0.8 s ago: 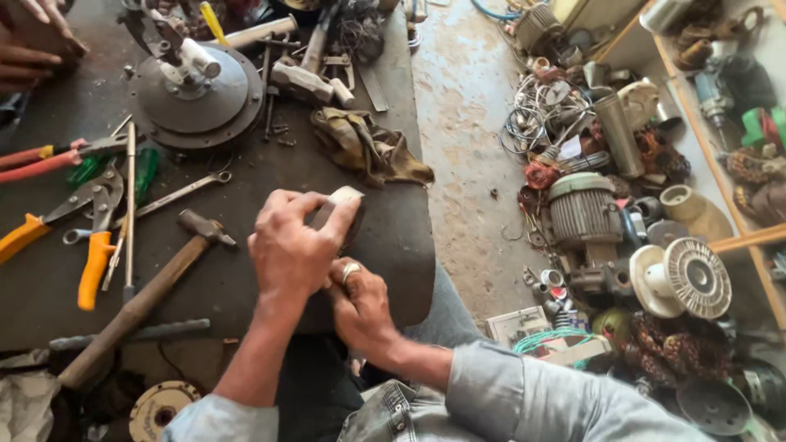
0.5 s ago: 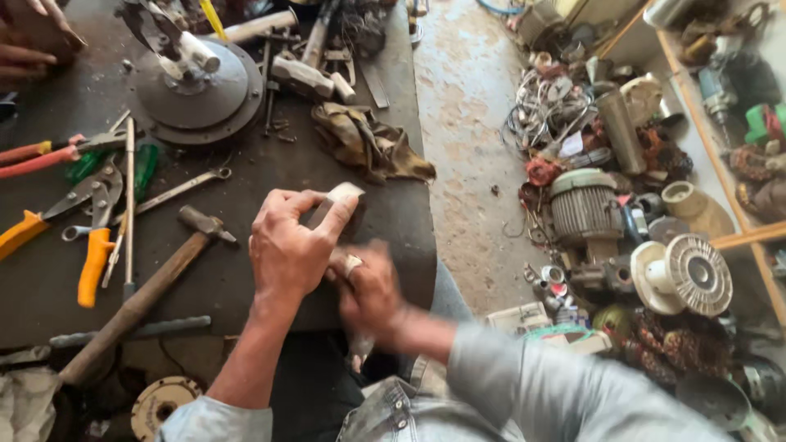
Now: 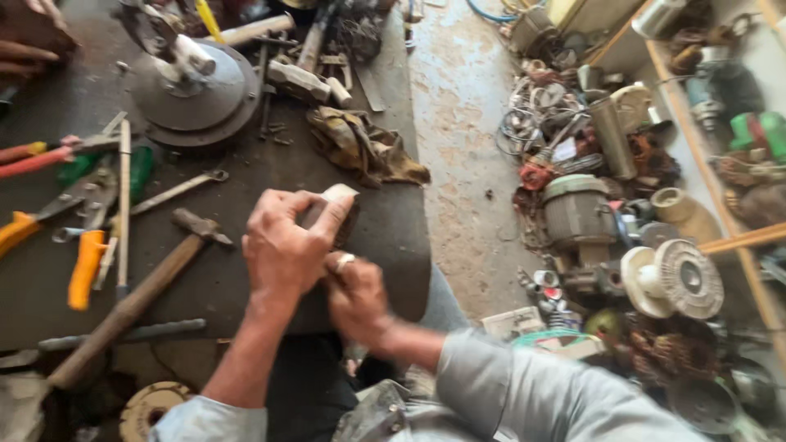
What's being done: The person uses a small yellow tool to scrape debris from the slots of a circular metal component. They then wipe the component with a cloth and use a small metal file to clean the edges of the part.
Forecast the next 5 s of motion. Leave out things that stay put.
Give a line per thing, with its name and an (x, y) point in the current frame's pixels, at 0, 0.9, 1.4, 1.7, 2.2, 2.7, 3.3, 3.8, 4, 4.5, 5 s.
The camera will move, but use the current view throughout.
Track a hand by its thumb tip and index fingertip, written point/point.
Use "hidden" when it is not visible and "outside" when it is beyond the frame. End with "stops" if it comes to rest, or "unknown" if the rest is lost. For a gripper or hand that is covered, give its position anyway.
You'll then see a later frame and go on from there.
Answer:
right hand: (334, 275)/(318, 262) (343, 276)/(323, 258) (344, 277)/(324, 258) (350, 277)/(327, 265) (346, 267)/(324, 258) (341, 272)/(325, 261) (346, 273)/(323, 256) (354, 262)/(337, 254) (344, 265)/(327, 250) (331, 254)/(326, 251) (335, 266)/(323, 250)

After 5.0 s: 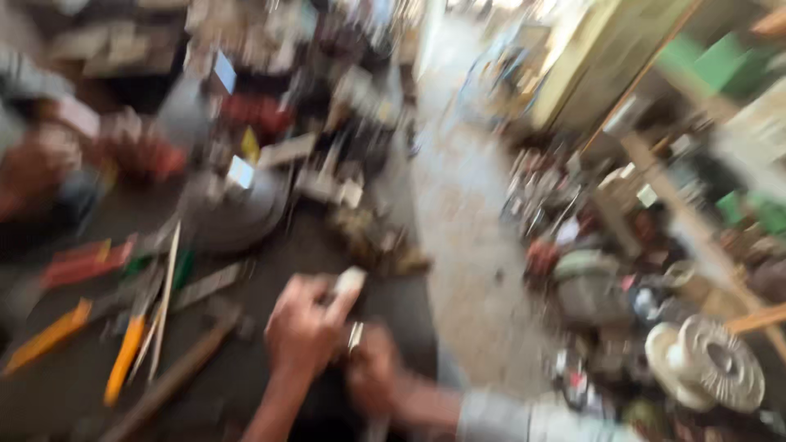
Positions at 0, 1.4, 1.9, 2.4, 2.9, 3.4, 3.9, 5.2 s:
slotted circular metal stator core: (338, 301) (332, 316) (332, 316) (333, 313) (317, 308) (339, 300) (321, 323) (309, 323)
rolled brown sandpaper: hidden (421, 296) (402, 301) (403, 289) (380, 274) hidden hidden (394, 272)
dirty olive-yellow cloth: (375, 243) (375, 243) (375, 243) (375, 243) (359, 249) (376, 283) (361, 316) (337, 254)
left hand: (348, 290)/(330, 294) outside (373, 344)/(368, 330) (363, 277)/(341, 280) (322, 251)/(300, 259) (352, 257)/(325, 257) (339, 260)/(323, 265) (320, 294)/(308, 279)
right hand: (342, 359)/(330, 343) (430, 294)/(421, 291) (410, 298)/(400, 305) (408, 287)/(404, 284) (381, 270)/(379, 277) (357, 341)/(351, 330) (378, 318)/(371, 311) (399, 260)/(393, 261)

